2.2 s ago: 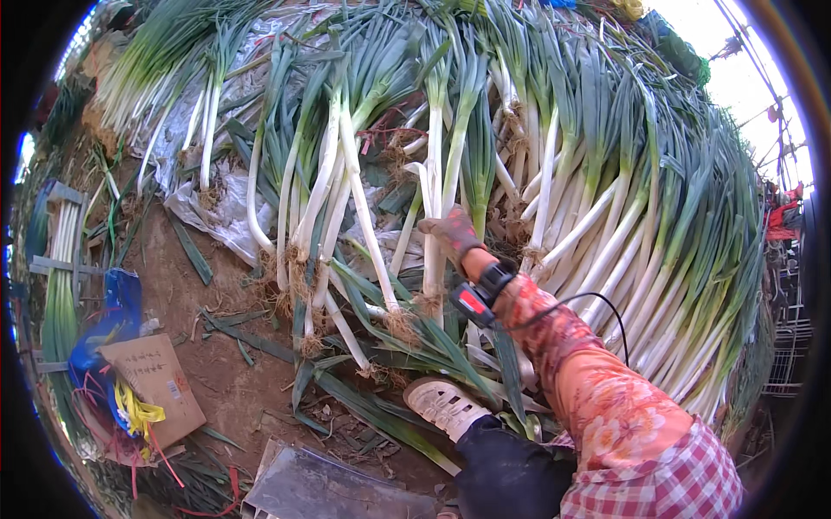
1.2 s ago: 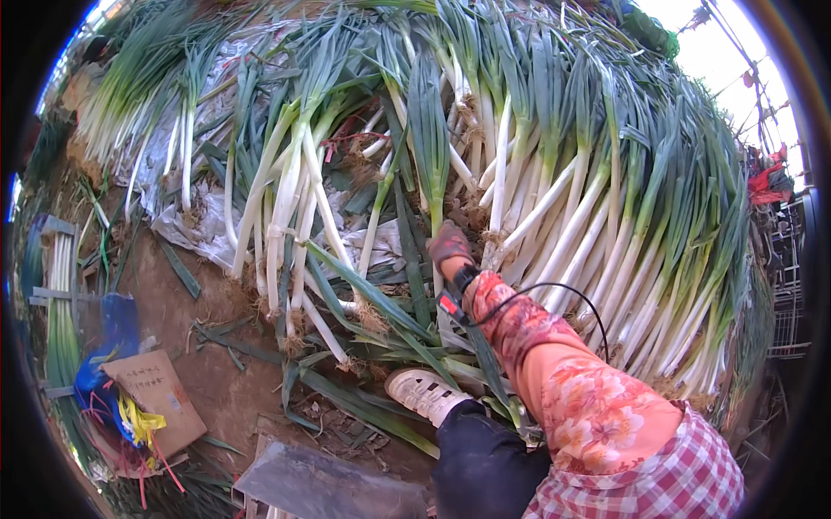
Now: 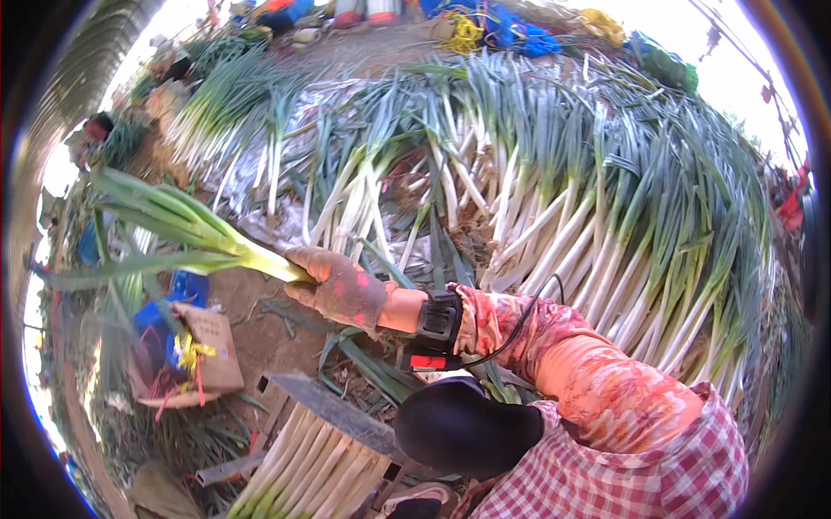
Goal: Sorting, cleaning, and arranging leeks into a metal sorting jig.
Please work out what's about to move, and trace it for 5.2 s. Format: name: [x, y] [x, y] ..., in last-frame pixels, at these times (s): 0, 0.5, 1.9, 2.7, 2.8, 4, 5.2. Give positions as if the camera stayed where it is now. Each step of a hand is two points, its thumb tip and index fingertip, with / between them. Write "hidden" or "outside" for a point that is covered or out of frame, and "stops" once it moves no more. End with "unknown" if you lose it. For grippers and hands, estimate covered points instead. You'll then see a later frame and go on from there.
leek with green leaves: [247, 253] [329, 204] stops
long thick leek: [454, 166] [454, 166] [433, 197] [319, 334] [319, 336] [351, 326] [343, 355]
left hand: outside [370, 481]/[370, 478] [342, 461]/[331, 447] [256, 300]/[270, 296] [252, 301]/[263, 299] [292, 313]/[304, 291] [287, 279]/[292, 289]
right hand: [293, 287]/[283, 263] [397, 205]/[404, 193] [476, 296]/[469, 270] [504, 418]/[475, 381] [505, 417]/[477, 380] [515, 404]/[492, 370] [525, 433]/[502, 412]

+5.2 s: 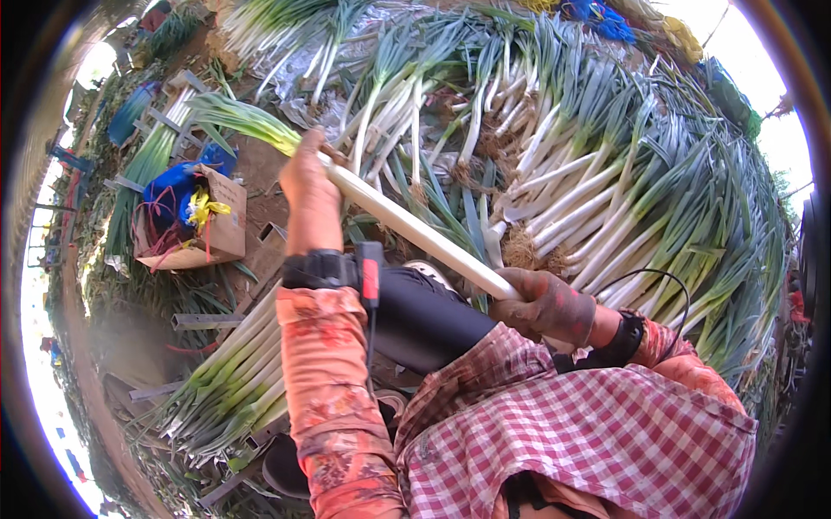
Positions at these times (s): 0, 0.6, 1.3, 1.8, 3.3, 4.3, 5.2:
long thick leek: [357, 191] [378, 181] [332, 207] [327, 199] [354, 196] [371, 194] [118, 386]
left hand: [328, 121]/[329, 133] [359, 124]/[366, 138] [282, 167]/[289, 157] [280, 162]/[285, 152] [323, 150]/[322, 159] [364, 150]/[363, 159] unknown
right hand: [503, 312]/[486, 291] [498, 304]/[481, 296] [513, 349]/[488, 343] [504, 355]/[482, 339] [501, 316]/[493, 284] [492, 306]/[488, 304] [313, 338]/[264, 311]

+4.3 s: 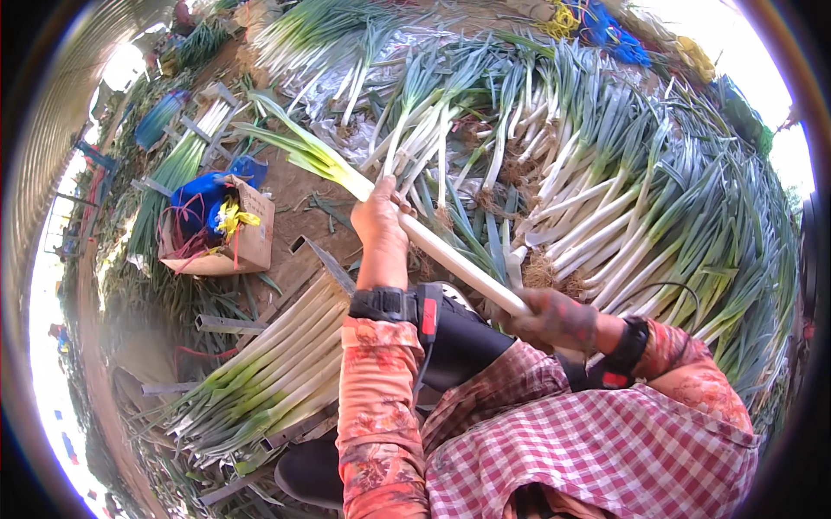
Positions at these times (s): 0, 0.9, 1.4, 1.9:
long thick leek: [396, 218] [137, 380] [199, 411] [212, 385]
left hand: [390, 176]/[388, 185] [53, 368]/[57, 362] [136, 442]/[140, 439] [130, 425]/[137, 424]
right hand: [507, 324]/[504, 323] [339, 347]/[294, 320] [294, 331]/[277, 324] [282, 259]/[250, 239]

